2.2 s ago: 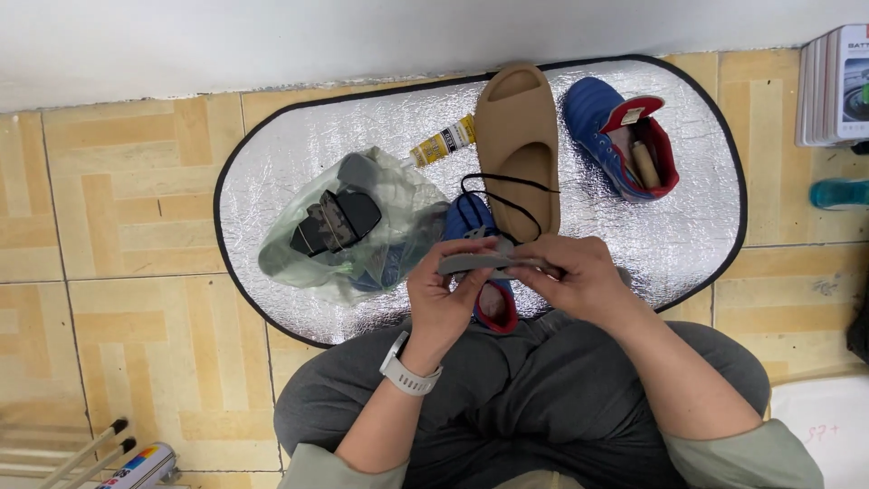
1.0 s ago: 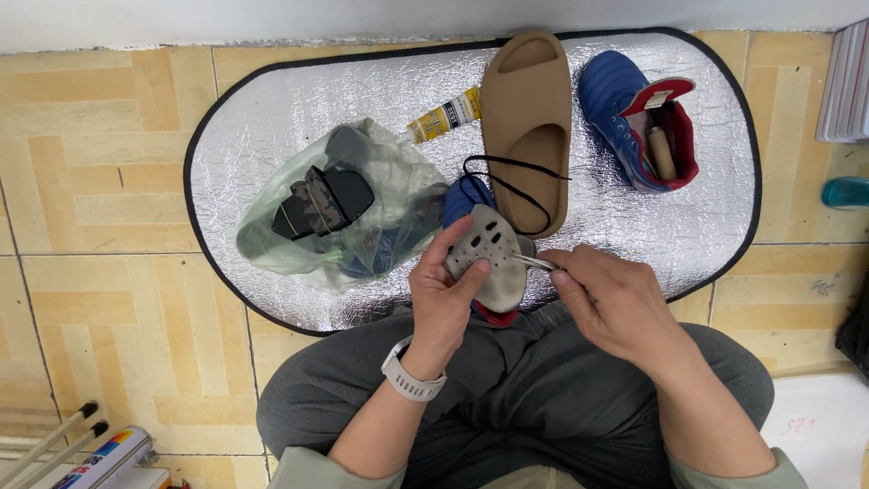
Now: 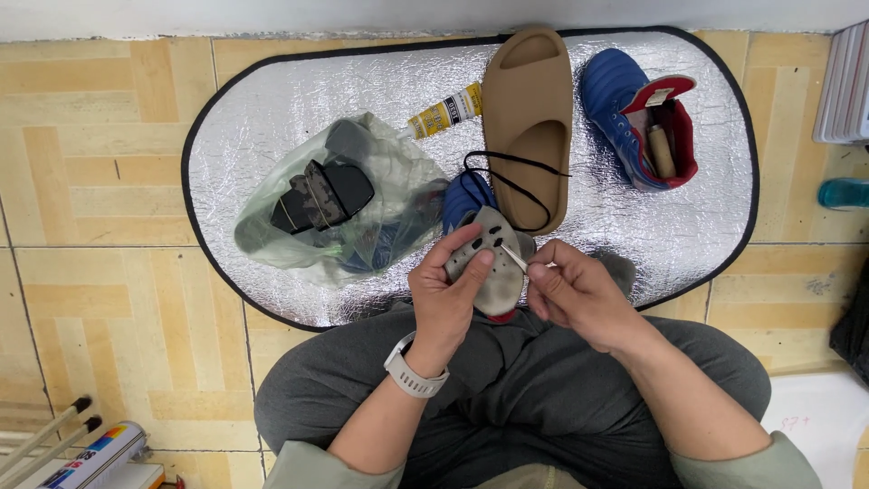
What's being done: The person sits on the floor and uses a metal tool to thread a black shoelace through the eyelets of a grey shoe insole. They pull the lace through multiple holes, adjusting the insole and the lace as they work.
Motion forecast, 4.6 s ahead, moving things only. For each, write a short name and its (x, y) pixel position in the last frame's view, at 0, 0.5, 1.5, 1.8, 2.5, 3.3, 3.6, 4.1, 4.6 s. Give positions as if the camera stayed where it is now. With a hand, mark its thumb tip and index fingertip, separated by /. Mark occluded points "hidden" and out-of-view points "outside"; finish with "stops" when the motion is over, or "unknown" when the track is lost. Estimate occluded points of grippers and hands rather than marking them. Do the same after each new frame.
metal tweezers: (520, 262) (523, 261) (521, 259) (524, 259) (515, 255) (513, 256) (526, 256) (535, 253) (542, 252)
left hand: (491, 257)/(475, 228) (500, 258)/(485, 229) (505, 262)/(490, 232) (488, 254)/(474, 228) (488, 255)/(471, 229) (489, 254)/(475, 228) (490, 253)/(484, 227) (459, 257)/(514, 247) (481, 256)/(483, 242)
right hand: (540, 263)/(525, 273) (543, 258)/(526, 278) (544, 256)/(531, 286) (533, 267)/(538, 253) (534, 265)/(532, 254) (540, 264)/(532, 255) (547, 258)/(535, 277) (562, 256)/(549, 277) (568, 255)/(555, 270)

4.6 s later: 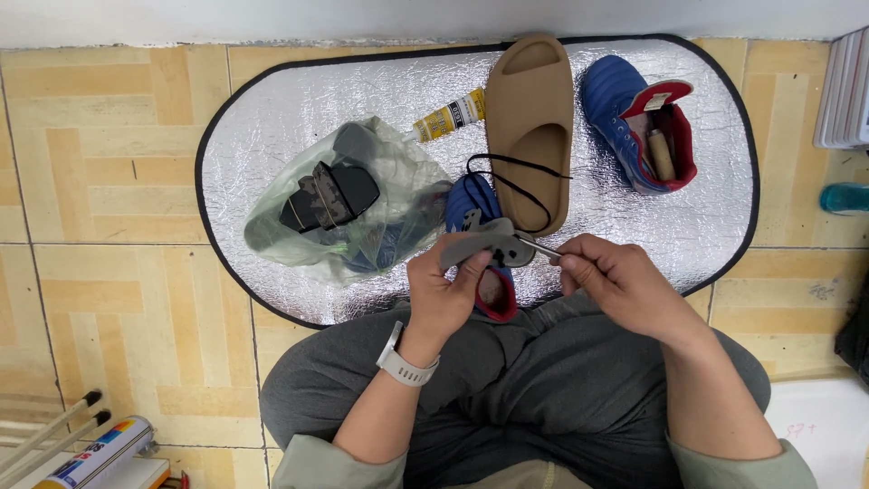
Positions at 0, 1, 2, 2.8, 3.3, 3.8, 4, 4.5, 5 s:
grey perforated insole: (487, 246) (470, 233) (500, 278) (492, 250) stops
metal tweezers: (542, 250) (549, 260) (536, 322) (521, 264) (521, 258) (515, 260) stops
left hand: (482, 253)/(484, 239) (471, 244)/(469, 229) (480, 258)/(492, 239) (492, 250)/(474, 224) (493, 253)/(477, 229) stops
right hand: (568, 253)/(554, 268) (535, 263)/(532, 251) (537, 260)/(534, 273) (535, 276)/(539, 275) (529, 271)/(535, 266) (520, 270)/(530, 263) (523, 269)/(527, 267) (528, 265)/(533, 251) (523, 277)/(523, 266)

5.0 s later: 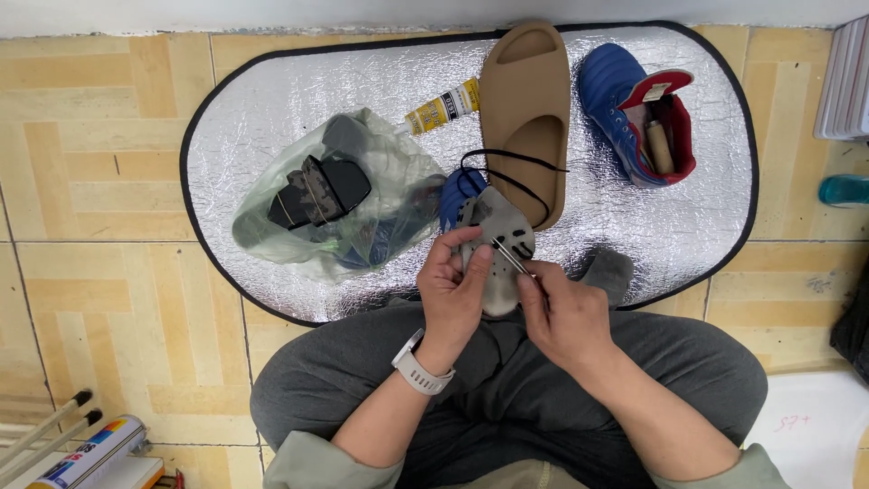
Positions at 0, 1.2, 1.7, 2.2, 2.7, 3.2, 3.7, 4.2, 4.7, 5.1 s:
grey perforated insole: (496, 250) (496, 249) (498, 249) (499, 254) (522, 256) (491, 243) (472, 231) (466, 226) (480, 242) (457, 225)
metal tweezers: (515, 259) (509, 258) (518, 261) (542, 256) (575, 238) (542, 221) (523, 235) (520, 239) (558, 201) (539, 234)
left hand: (482, 248)/(478, 232) (478, 249)/(474, 236) (482, 250)/(476, 233) (473, 245)/(474, 230) (504, 296)/(508, 243) (507, 270)/(504, 263) (477, 249)/(482, 249) (473, 244)/(479, 238) (488, 251)/(490, 245) (453, 237)/(458, 215)
right hand: (525, 277)/(524, 266) (531, 271)/(523, 262) (538, 264)/(522, 285) (570, 266)/(547, 271) (551, 255)/(545, 225) (530, 236)/(522, 247) (533, 231)/(526, 228) (517, 248)/(519, 242) (553, 197)/(554, 202) (554, 250)/(545, 248)

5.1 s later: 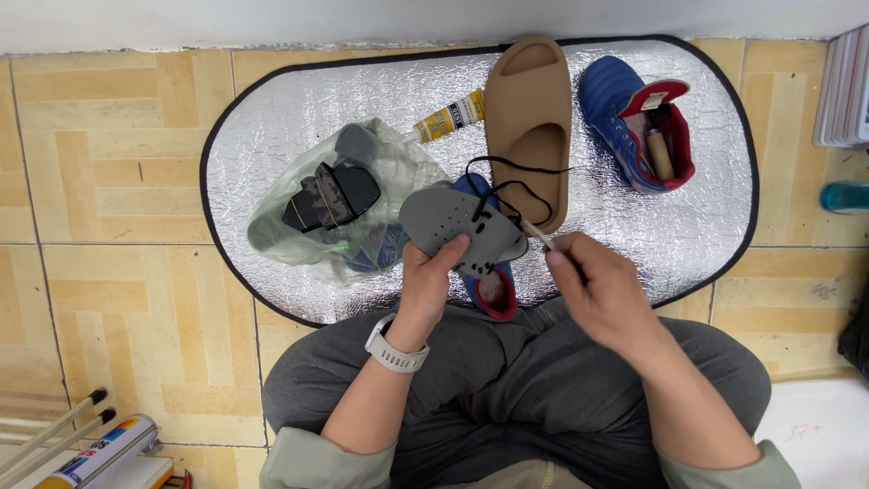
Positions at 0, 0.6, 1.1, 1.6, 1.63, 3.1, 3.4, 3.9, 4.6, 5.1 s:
grey perforated insole: (462, 230) (468, 237) (465, 238) (461, 235) (461, 235) (465, 236) (462, 237) (462, 238) (457, 236) (494, 265)
metal tweezers: (540, 236) (513, 246) (509, 250) (511, 251) (511, 251) (505, 250) (500, 255) (497, 253) (525, 289) (562, 256)
left hand: (457, 240)/(462, 220) (477, 248)/(479, 237) (476, 247)/(477, 228) (469, 245)/(468, 224) (469, 244)/(468, 223) (466, 250)/(470, 229) (462, 251)/(466, 231) (460, 251)/(466, 235) (452, 247)/(456, 225) (510, 278)/(508, 270)
right hand: (555, 252)/(546, 251) (523, 255)/(523, 241) (527, 265)/(516, 252) (524, 262)/(522, 248) (525, 262)/(522, 248) (522, 262)/(506, 263) (513, 267)/(515, 249) (515, 264)/(515, 249) (554, 286)/(532, 295) (531, 275)/(531, 236)

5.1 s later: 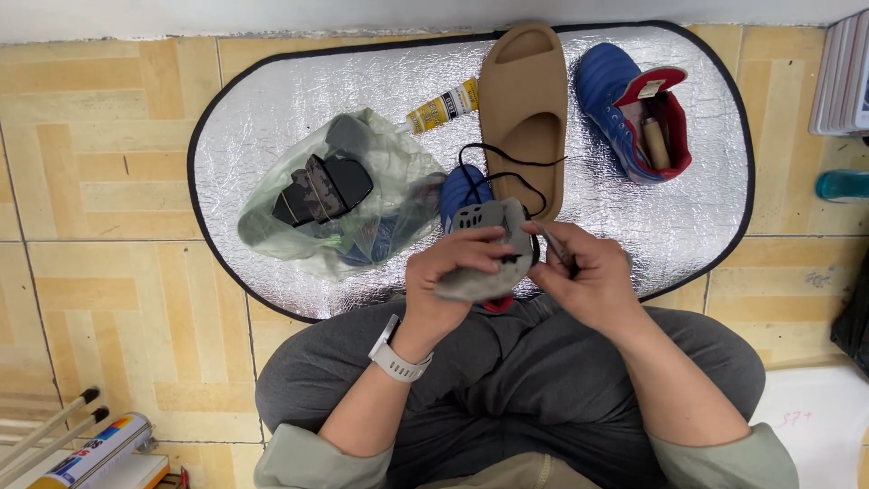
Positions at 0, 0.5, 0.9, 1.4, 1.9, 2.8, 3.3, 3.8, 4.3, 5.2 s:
grey perforated insole: (489, 258) (488, 275) (485, 261) (478, 254) (477, 254) (473, 250) (474, 252) (477, 254) (479, 257) (473, 251)
metal tweezers: (558, 249) (528, 294) (567, 249) (515, 245) (511, 245) (499, 239) (504, 249) (506, 251) (512, 251) (516, 247)
left hand: (505, 272)/(503, 263) (473, 236)/(482, 208) (496, 253)/(485, 218) (482, 238)/(467, 214) (486, 239)/(467, 221) (484, 236)/(463, 223) (486, 241)/(467, 228) (490, 243)/(469, 230) (492, 246)/(472, 233) (479, 233)/(460, 223)
right hand: (527, 268)/(527, 228) (540, 268)/(520, 262) (559, 250)/(543, 233) (524, 258)/(524, 246) (521, 256)/(522, 244) (514, 251)/(514, 243) (526, 254)/(509, 261) (522, 261)/(506, 262) (532, 251)/(516, 265) (528, 257)/(527, 242)

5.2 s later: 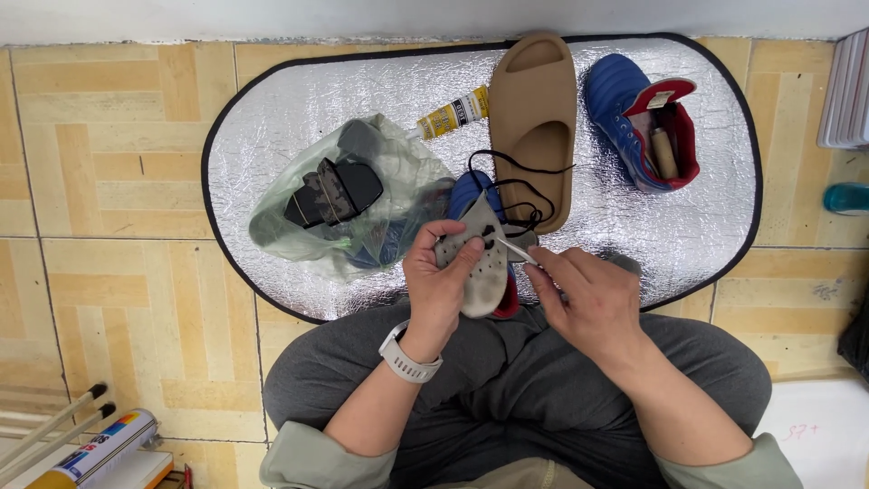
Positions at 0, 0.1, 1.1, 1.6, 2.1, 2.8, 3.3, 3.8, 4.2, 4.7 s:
grey perforated insole: (478, 257) (478, 257) (482, 256) (485, 261) (475, 266) (496, 221) (477, 235) (452, 231) (454, 241) (461, 243)
metal tweezers: (520, 253) (510, 251) (511, 249) (530, 245) (555, 226) (558, 220) (549, 231) (515, 242) stops
left hand: (483, 238)/(465, 229) (484, 240)/(467, 230) (492, 244)/(473, 233) (494, 248)/(475, 232) (464, 247)/(468, 222) (471, 279)/(464, 222) (486, 244)/(487, 237) (466, 235)/(459, 217) (473, 243)/(463, 225) (483, 247)/(472, 228)
right hand: (532, 263)/(531, 248) (526, 260)/(523, 246) (531, 256)/(514, 244) (553, 248)/(533, 241) (575, 237)/(560, 231) (539, 232)/(526, 232) (514, 257)/(532, 232) (523, 254)/(516, 243) (510, 254)/(506, 241) (513, 252)/(516, 237)

